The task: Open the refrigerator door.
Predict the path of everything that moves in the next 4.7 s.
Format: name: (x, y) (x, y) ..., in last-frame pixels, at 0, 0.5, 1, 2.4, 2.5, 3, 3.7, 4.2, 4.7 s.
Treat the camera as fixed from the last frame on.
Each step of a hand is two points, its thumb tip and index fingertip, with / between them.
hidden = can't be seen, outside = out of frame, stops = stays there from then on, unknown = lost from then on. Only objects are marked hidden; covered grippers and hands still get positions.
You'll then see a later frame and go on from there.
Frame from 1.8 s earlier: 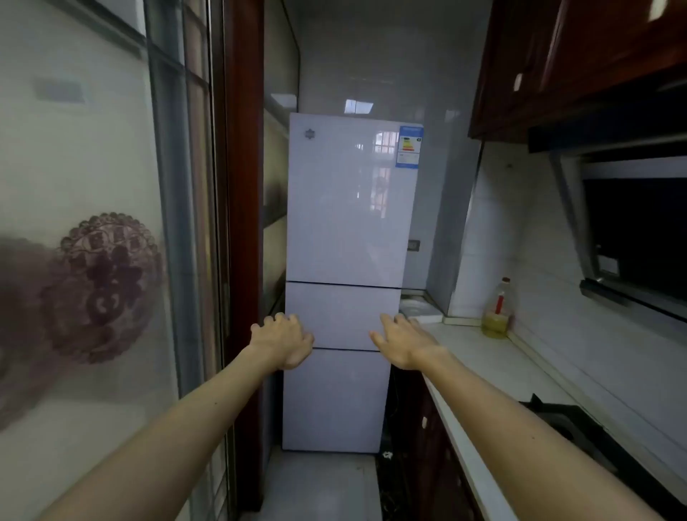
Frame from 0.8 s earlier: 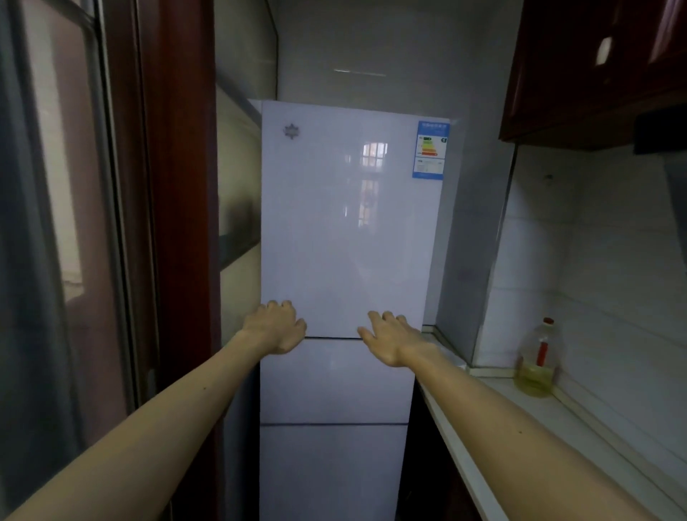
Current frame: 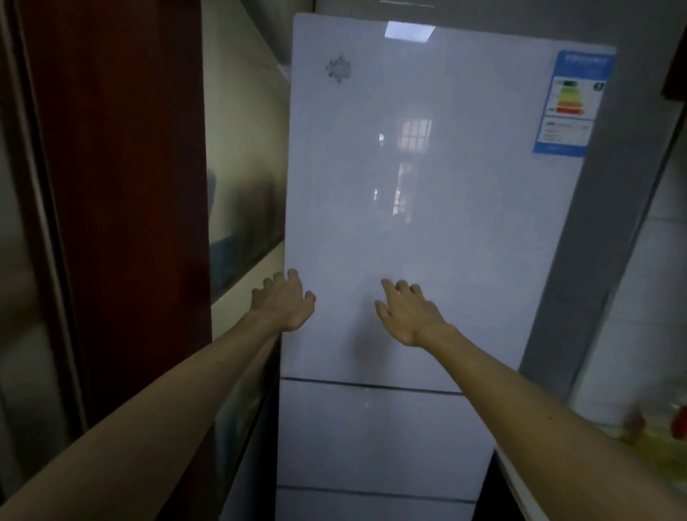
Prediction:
white upper refrigerator door: (429, 220) (429, 220) (425, 214) (425, 213) (422, 213) (438, 224) (571, 260) (675, 278) outside
left hand: (310, 290)/(291, 275) (309, 248)/(281, 228) (302, 242)/(288, 224) (306, 247)/(284, 232) (305, 248)/(284, 236) (316, 265)/(281, 258) (463, 377)/(376, 329) outside/(649, 419) outside
right hand: (378, 300)/(385, 279) (332, 190)/(334, 154) (308, 164)/(312, 129) (294, 164)/(311, 125) (287, 165)/(311, 124) (292, 163)/(326, 112) (418, 186)/(511, 75) outside unknown

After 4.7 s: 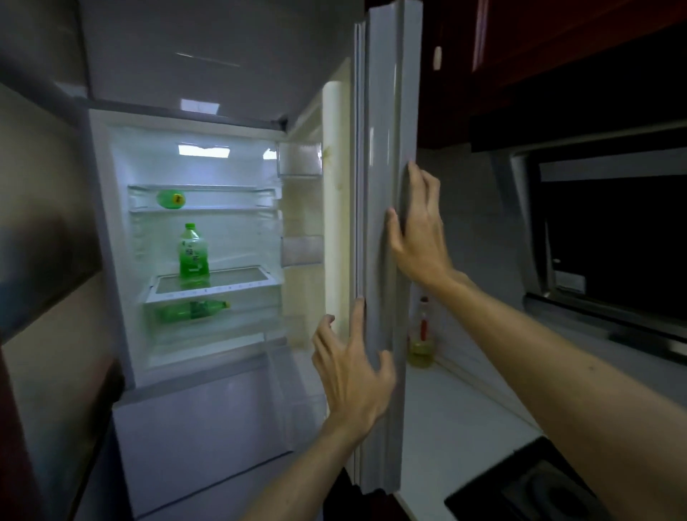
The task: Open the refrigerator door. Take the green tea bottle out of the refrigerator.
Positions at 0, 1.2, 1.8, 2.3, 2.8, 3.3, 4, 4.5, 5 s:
white upper refrigerator door: (343, 242) (380, 238) (384, 239) (386, 240) (397, 249) stops
left hand: (385, 351)/(358, 295) (491, 332)/(465, 284) (498, 330)/(468, 283) (469, 326)/(457, 292) (315, 341)/(292, 310) (177, 349)/(149, 332) (179, 323)/(151, 308) (178, 301)/(158, 287) (184, 294)/(168, 283)
right hand: (392, 210)/(412, 162) (465, 220)/(499, 177) (467, 221)/(500, 179) (468, 228)/(496, 192) (342, 329)/(351, 309) (218, 334)/(233, 304) (216, 313)/(226, 286) (211, 292)/(223, 271) (205, 277)/(218, 257)

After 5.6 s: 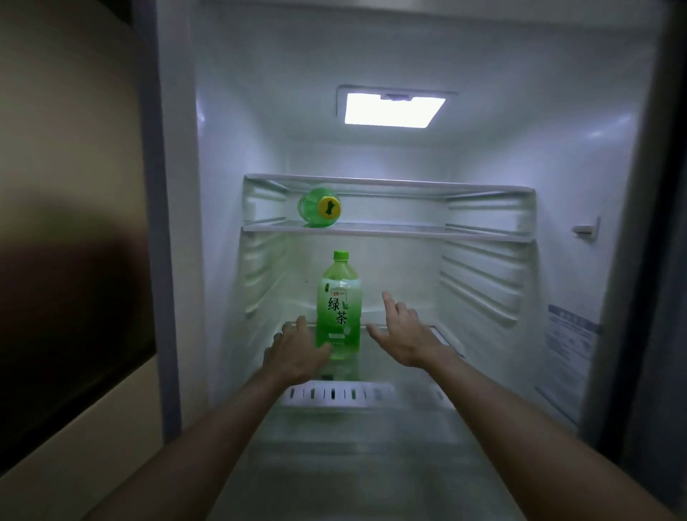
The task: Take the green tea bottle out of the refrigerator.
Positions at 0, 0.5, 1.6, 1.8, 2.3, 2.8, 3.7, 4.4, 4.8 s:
large green tea bottle: (339, 305) (339, 307) (329, 327) (321, 349) (319, 427) hidden hidden hidden hidden
green bottle cap: (341, 256) (341, 254) (335, 249) (327, 252) (325, 260) hidden hidden hidden hidden
left hand: (332, 342)/(304, 319) (314, 305)/(329, 315) (289, 327)/(320, 347) (275, 349)/(308, 375) (261, 425)/(304, 495) unknown
right hand: (367, 322)/(385, 290) (329, 290)/(353, 261) (319, 297)/(346, 268) (308, 312)/(341, 276) (285, 372)/(353, 295) unknown

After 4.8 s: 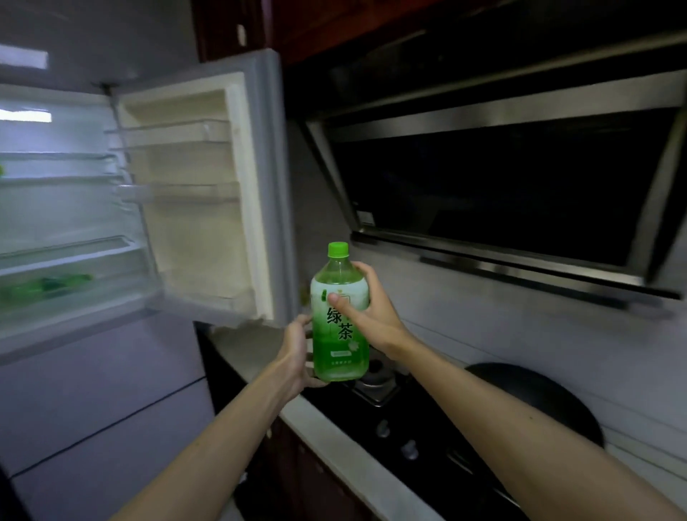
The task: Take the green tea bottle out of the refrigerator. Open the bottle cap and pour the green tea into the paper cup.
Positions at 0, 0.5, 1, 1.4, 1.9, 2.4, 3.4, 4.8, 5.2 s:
large green tea bottle: (340, 317) (557, 361) outside outside outside outside outside outside outside
green bottle cap: (338, 249) (562, 285) outside outside outside outside outside outside outside
left hand: (314, 316)/(334, 332) (515, 355)/(544, 378) outside outside outside outside outside outside outside
right hand: (327, 297)/(344, 267) (550, 343)/(567, 305) outside outside outside outside outside outside outside

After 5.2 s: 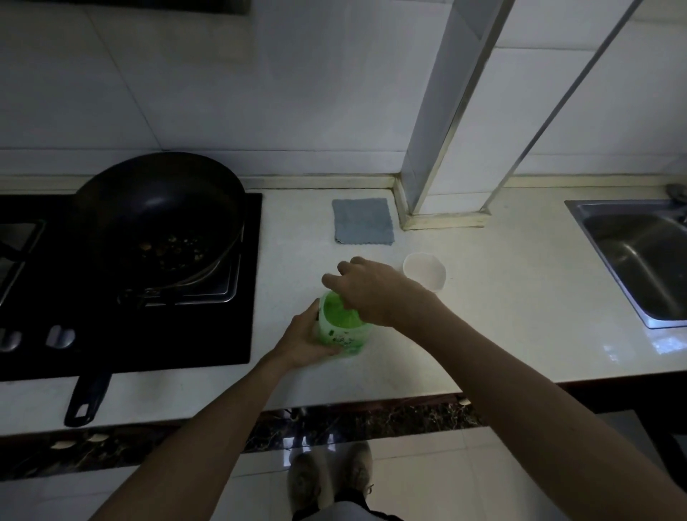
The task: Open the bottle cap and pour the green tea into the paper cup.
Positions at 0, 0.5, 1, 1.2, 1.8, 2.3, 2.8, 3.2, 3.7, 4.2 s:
green bottle cap: (349, 292) (348, 292) (355, 292) (359, 292) (369, 291) (448, 358) (455, 350) (454, 351) hidden hidden
left hand: (344, 351)/(336, 304) (343, 352)/(336, 305) (346, 351)/(336, 305) (348, 351)/(335, 303) (346, 354)/(335, 306) (345, 354)/(333, 309) (349, 354)/(332, 314) (346, 356)/(332, 315) (362, 353)/(338, 315) (360, 354)/(336, 311)
right hand: (344, 301)/(323, 276) (330, 281)/(351, 271) (325, 295)/(319, 274) (329, 293)/(328, 269) (365, 300)/(362, 286) (437, 366)/(446, 344) (447, 360)/(455, 342) (445, 358)/(461, 335) (407, 299)/(440, 269) (398, 289)/(424, 265)

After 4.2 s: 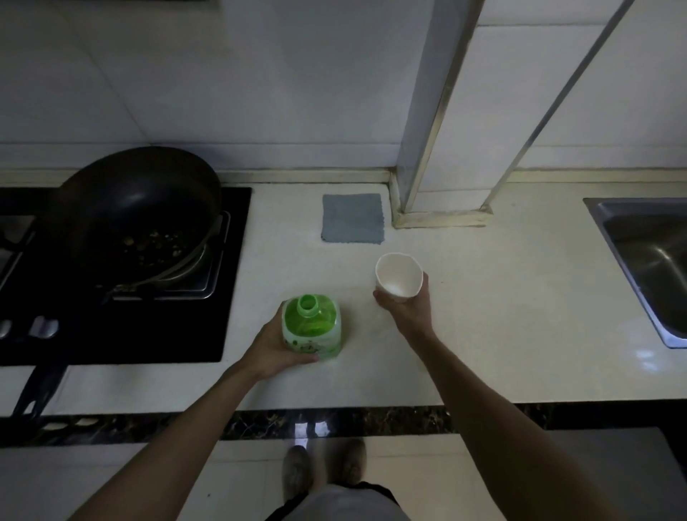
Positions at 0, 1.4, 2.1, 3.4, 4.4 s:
large green tea bottle: (311, 328) (316, 270) (322, 267) (321, 258) (307, 276)
white paper cup with red print: (398, 279) (405, 292) (402, 294) (404, 299) (425, 294)
left hand: (321, 363)/(306, 314) (299, 298)/(291, 251) (305, 292)/(303, 243) (300, 278)/(307, 226) (305, 309)/(288, 267)
right hand: (373, 293)/(406, 268) (383, 308)/(411, 275) (380, 310)/(407, 276) (380, 316)/(407, 283) (401, 307)/(433, 278)

